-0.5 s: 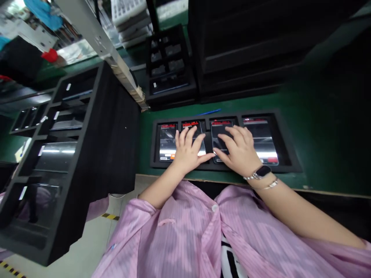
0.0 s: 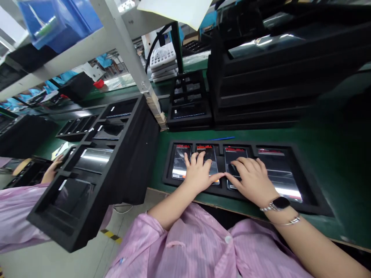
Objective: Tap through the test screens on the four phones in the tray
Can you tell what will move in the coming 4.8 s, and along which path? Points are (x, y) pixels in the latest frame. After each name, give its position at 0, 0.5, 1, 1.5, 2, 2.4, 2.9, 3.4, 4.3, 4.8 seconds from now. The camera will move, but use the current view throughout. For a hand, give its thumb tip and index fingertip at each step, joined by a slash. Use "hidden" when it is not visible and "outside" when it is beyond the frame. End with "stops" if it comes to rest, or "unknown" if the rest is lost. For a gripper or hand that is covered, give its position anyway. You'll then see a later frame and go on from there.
left hand: (225, 175)/(213, 161) (180, 160)/(173, 150) (183, 158)/(177, 151) (186, 158)/(181, 151) (190, 167)/(186, 159) (205, 184)/(202, 172) (179, 177)/(174, 164) (188, 180)/(184, 168) (206, 179)/(202, 165) (195, 175)/(189, 160)
right hand: (226, 172)/(228, 164) (265, 173)/(271, 162) (262, 165)/(272, 155) (262, 164)/(268, 156) (268, 175)/(271, 171) (245, 188)/(250, 175) (271, 201)/(289, 179) (270, 203)/(284, 179) (241, 197)/(244, 180) (272, 200)/(284, 182)

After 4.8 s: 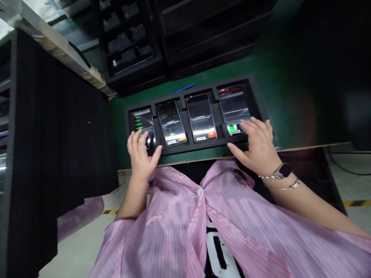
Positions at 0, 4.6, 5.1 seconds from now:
black smartphone: (172, 123) (32, 186) (170, 126)
black smartphone: (201, 117) (201, 117) (215, 111)
left hand: (159, 146)/(147, 132) (48, 164)/(36, 107) (163, 120)/(155, 101)
right hand: (228, 144)/(237, 124) (210, 102)/(211, 93) unknown

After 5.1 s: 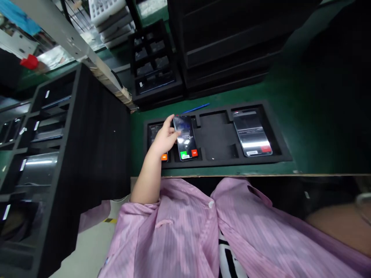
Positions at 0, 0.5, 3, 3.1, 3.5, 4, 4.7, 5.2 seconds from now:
black smartphone: (228, 129) (247, 123) (216, 136) stops
left hand: (179, 132)/(174, 115) (175, 146)/(171, 130) (158, 163)/(157, 158) (167, 164)/(164, 157) (185, 163)/(181, 149) (183, 162)/(180, 149) (186, 160)/(184, 148) unknown

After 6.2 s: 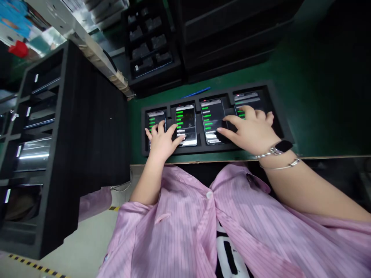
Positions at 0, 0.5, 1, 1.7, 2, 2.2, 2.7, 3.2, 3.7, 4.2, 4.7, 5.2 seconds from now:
black smartphone: (250, 110) (250, 110) (250, 110) (250, 110) (250, 110) (250, 110) (250, 110) (250, 110) (250, 110) (250, 110) (250, 110) (258, 110)
left hand: (184, 137)/(177, 126) outside/(220, 219) unknown
right hand: (217, 131)/(225, 121) (214, 140)/(215, 125) (191, 146)/(191, 130) (261, 126)/(259, 116) (269, 110)/(268, 99) (247, 77)/(246, 74) (212, 82)/(216, 89) (267, 72)/(253, 70) (258, 129)/(251, 127) (211, 136)/(205, 132) (209, 138)/(206, 129) (311, 120)/(327, 105)

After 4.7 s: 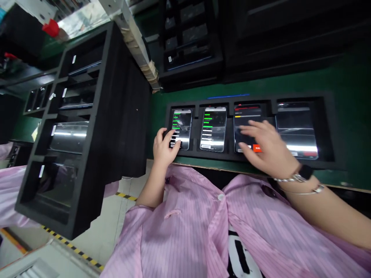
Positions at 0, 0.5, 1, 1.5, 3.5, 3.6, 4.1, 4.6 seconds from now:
black foam tray with four slots: (230, 130) (235, 125) (232, 129) (232, 129) (247, 126) (246, 125) (236, 127) (237, 127)
black smartphone: (213, 129) (217, 123) (216, 128) (216, 128) (224, 127) (222, 125) (217, 127) (217, 128)
black smartphone: (248, 127) (256, 123) (251, 129) (251, 129) (276, 123) (274, 121) (254, 126) (254, 126)
black smartphone: (296, 130) (313, 122) (301, 129) (301, 129) outside outside (310, 124) (307, 125)
left hand: (178, 140)/(174, 131) (161, 137)/(155, 126) (175, 153)/(171, 141) (205, 155)/(203, 143) (159, 145)/(160, 140) (158, 147)/(157, 139) (167, 149)/(161, 136) (169, 147)/(162, 135)
right hand: (241, 144)/(240, 133) outside unknown

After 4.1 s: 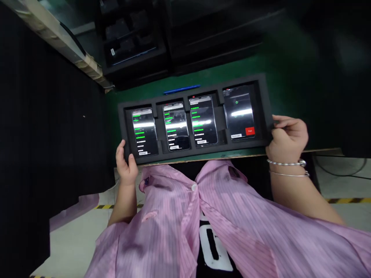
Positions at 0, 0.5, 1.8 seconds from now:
left hand: (132, 157)/(121, 146) (133, 155)/(120, 145) (145, 149)/(137, 138)
right hand: (271, 132)/(279, 128) (269, 134)/(273, 129) (240, 138)/(244, 124)

